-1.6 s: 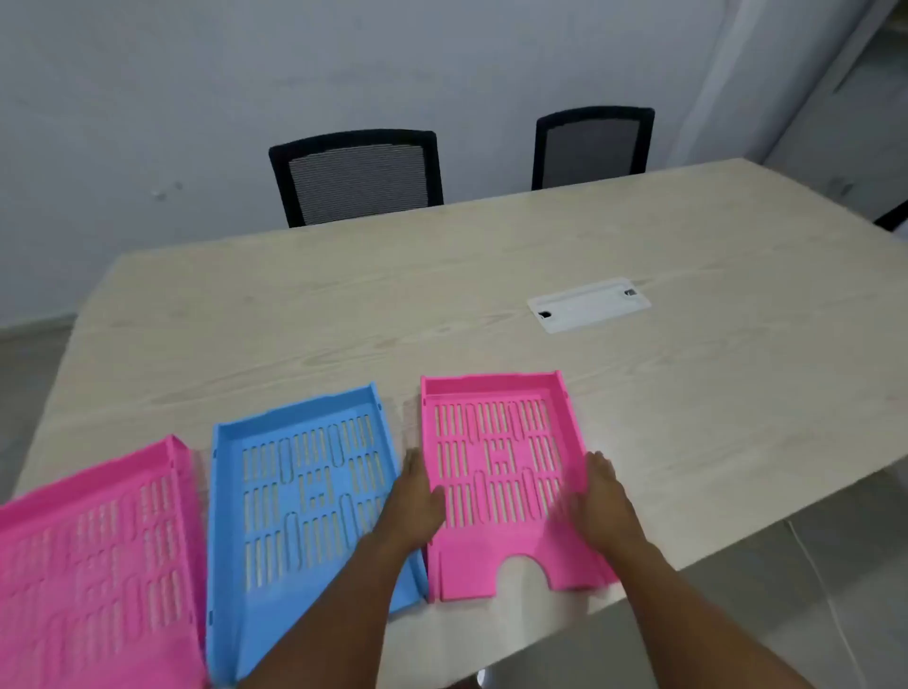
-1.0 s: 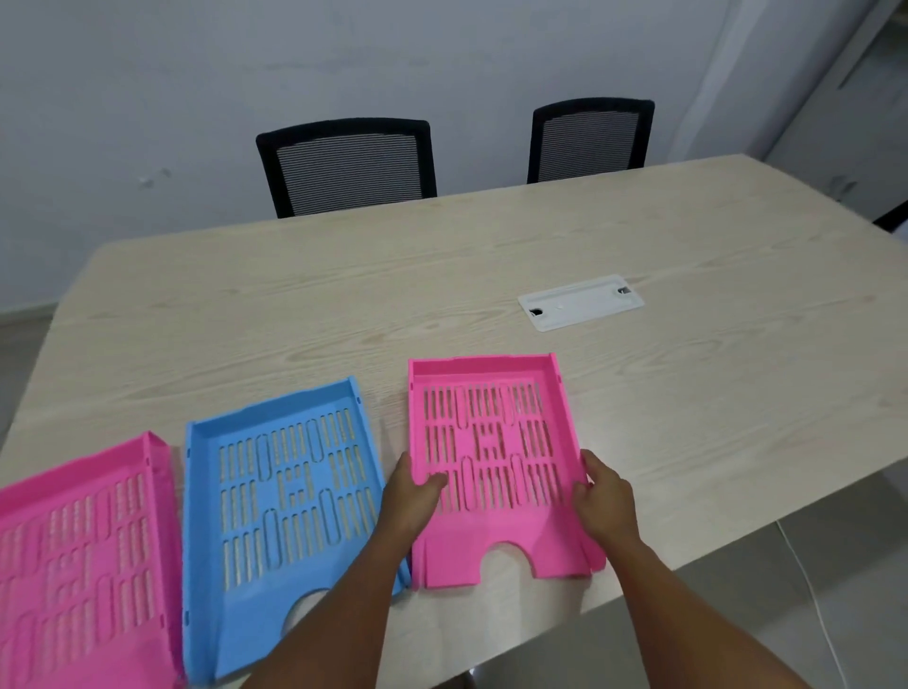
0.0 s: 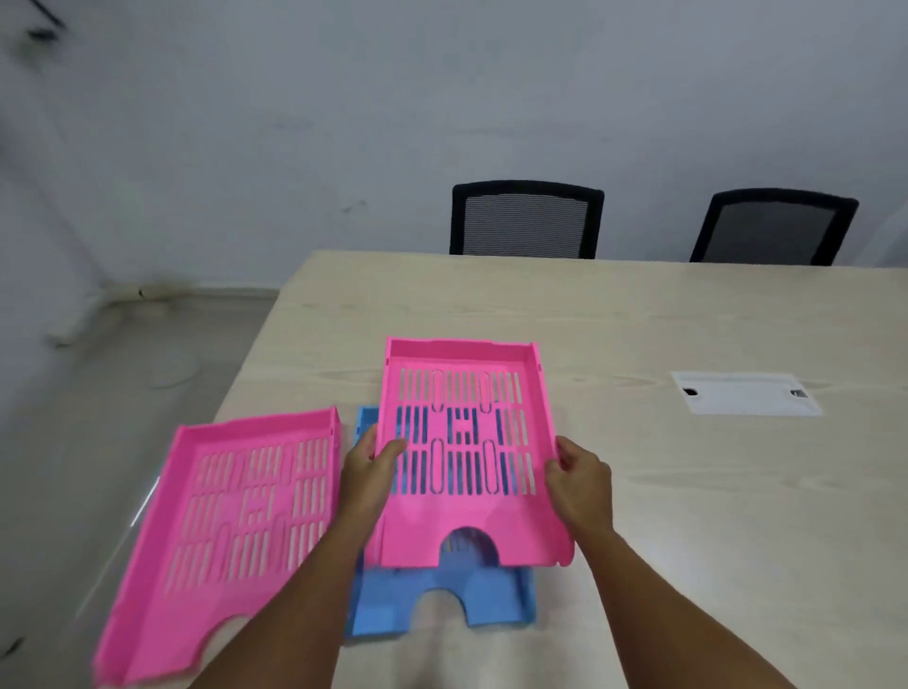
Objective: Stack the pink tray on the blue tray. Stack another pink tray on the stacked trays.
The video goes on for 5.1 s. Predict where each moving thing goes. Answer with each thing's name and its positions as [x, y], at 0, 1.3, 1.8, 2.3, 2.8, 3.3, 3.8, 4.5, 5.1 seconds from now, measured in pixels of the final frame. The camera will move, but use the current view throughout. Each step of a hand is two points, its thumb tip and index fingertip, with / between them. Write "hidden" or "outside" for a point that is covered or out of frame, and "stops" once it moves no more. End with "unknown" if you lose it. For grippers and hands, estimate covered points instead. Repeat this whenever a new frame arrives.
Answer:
pink slotted plastic tray: [464, 445] [439, 485] stops
pink slotted plastic tray: [254, 523] [254, 523] [254, 523] [254, 523] [254, 523] [246, 527] [235, 523] [318, 435] [427, 472]
left hand: [402, 444]/[378, 426] [377, 488]/[351, 466] [379, 485]/[352, 462] [373, 488]/[350, 456] [251, 504]/[239, 471] [145, 562]/[112, 531] [122, 563]/[132, 548] [208, 474]/[212, 445] [346, 501]/[341, 476]
right hand: [558, 468]/[545, 466] [531, 498]/[517, 500] [530, 497]/[517, 498] [514, 473]/[512, 448] [377, 456]/[377, 437] [285, 504]/[312, 470] [292, 520]/[309, 484] [412, 429]/[420, 397] [521, 466]/[521, 435]

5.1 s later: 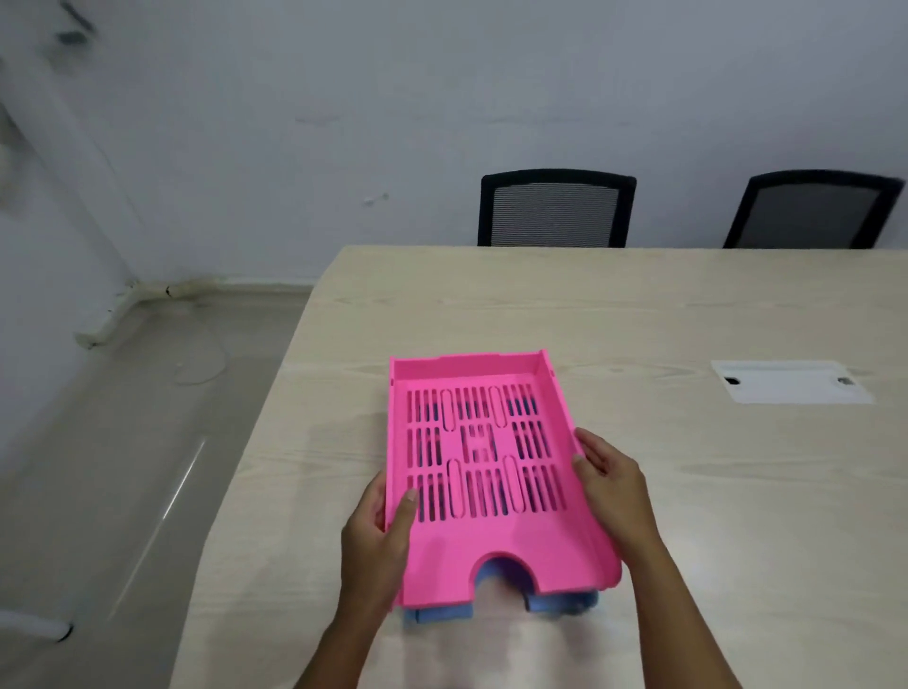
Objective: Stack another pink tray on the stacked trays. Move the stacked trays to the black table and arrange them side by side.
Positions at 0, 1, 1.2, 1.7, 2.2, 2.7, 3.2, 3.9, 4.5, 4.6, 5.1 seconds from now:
pink slotted plastic tray: [480, 479] [480, 479] [480, 479] [480, 479] [480, 479] [480, 479] [491, 470] [468, 490] [186, 612] [102, 657] outside
pink slotted plastic tray: [482, 465] [490, 459] [493, 458] [486, 465] [496, 458] [496, 460] [494, 458] [467, 477] [158, 609] [62, 662] outside
blue slotted plastic tray: [482, 494] [482, 494] [482, 494] [482, 494] [482, 494] [482, 494] [489, 491] [469, 510] [216, 619] [142, 659] outside
left hand: [413, 494]/[407, 469] [424, 491]/[414, 466] [430, 492]/[414, 464] [414, 485]/[407, 462] [424, 486]/[411, 461] [411, 486]/[409, 468] [421, 456]/[419, 451] [400, 501]/[406, 497] outside outside outside
right hand: [581, 458]/[578, 428] [584, 455]/[584, 423] [586, 454]/[587, 421] [579, 471]/[580, 439] [592, 459]/[592, 428] [596, 458]/[588, 431] [574, 445]/[564, 439] [551, 446]/[523, 460] [243, 519]/[230, 547] [154, 554]/[148, 586] outside

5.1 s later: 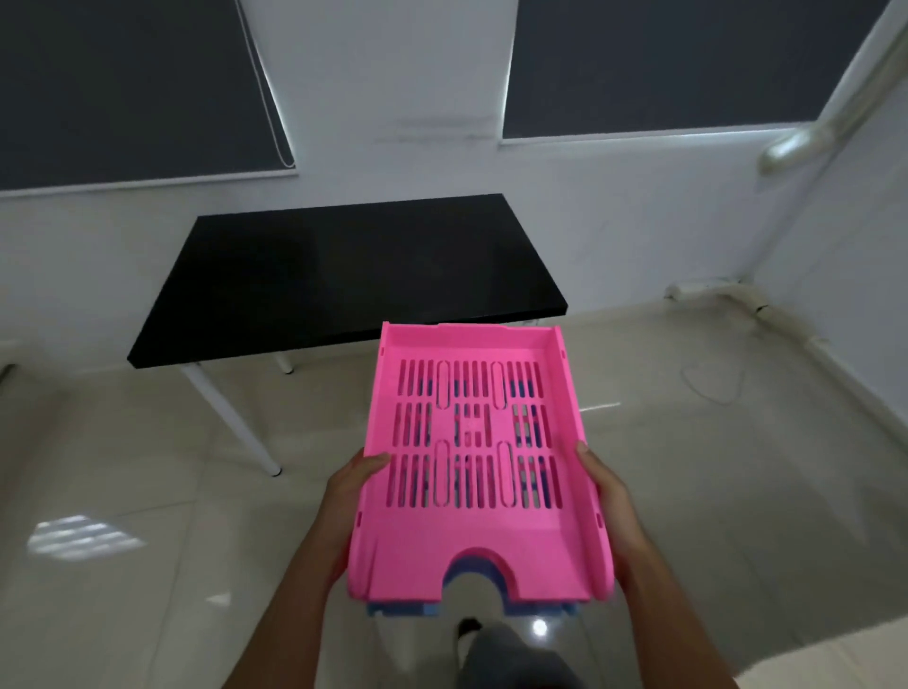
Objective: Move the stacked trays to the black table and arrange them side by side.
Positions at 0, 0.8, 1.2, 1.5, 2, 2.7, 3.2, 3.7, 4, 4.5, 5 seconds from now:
pink slotted plastic tray: [474, 465] [390, 274] [374, 246] [368, 238] [367, 236] [367, 236] [367, 236] [367, 236] [367, 236] [366, 234] [340, 206]
pink slotted plastic tray: [474, 450] [391, 278] [378, 252] [371, 243] [366, 230] [474, 226] [476, 261] [476, 253] stops
blue slotted plastic tray: [474, 483] [393, 292] [378, 265] [372, 256] stops
left hand: [392, 462]/[405, 458] [336, 258]/[344, 265] [327, 225]/[335, 233] [324, 213]/[330, 222] [319, 203]/[322, 183] [442, 185]/[423, 188] [449, 217]/[427, 222] [441, 205]/[434, 200] [389, 199]/[384, 190] [332, 221]/[325, 216] [301, 197]/[299, 190]
right hand: [571, 447]/[539, 455] [439, 233]/[427, 252] [414, 205]/[406, 223] [404, 197]/[398, 212] [398, 185]/[393, 180] [513, 183]/[503, 180] [515, 219]/[506, 218] [508, 204]/[500, 204] [454, 203]/[458, 200] [409, 227]/[407, 222] [388, 207]/[380, 203]

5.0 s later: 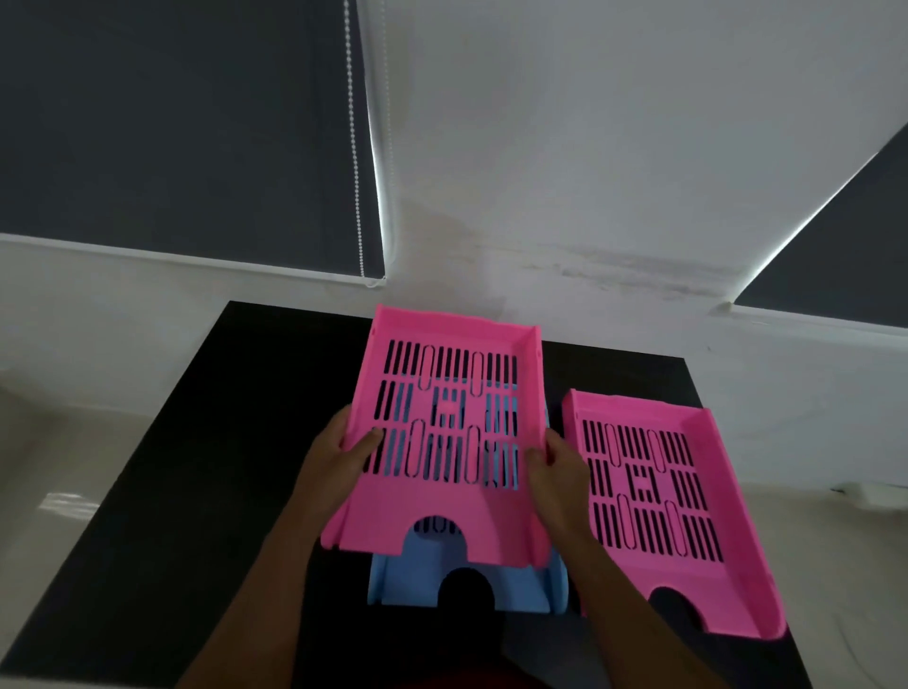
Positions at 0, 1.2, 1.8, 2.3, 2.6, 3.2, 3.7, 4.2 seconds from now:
pink slotted plastic tray: [445, 430] [275, 467] [278, 467] [306, 474] [311, 474] [316, 470] [333, 431] [344, 403]
pink slotted plastic tray: [647, 506] [647, 506] [647, 506] [637, 504] [629, 497] [623, 495] [626, 471] [623, 452]
blue slotted plastic tray: [470, 490] [470, 490] [470, 490] [468, 486] [470, 486] [472, 483] [479, 451] [482, 429]
left hand: [380, 429]/[380, 406] [198, 479]/[204, 470] [382, 474]/[347, 428] [391, 504]/[380, 458] [394, 503]/[385, 458] [395, 494]/[386, 456] [407, 458]/[400, 422] [412, 430]/[407, 399]
right hand: [531, 450]/[518, 435] [337, 480]/[359, 448] [538, 478]/[541, 457] [551, 514]/[579, 494] [553, 514]/[564, 491] [556, 515]/[553, 517] [559, 479]/[557, 484] [558, 458]/[555, 463]

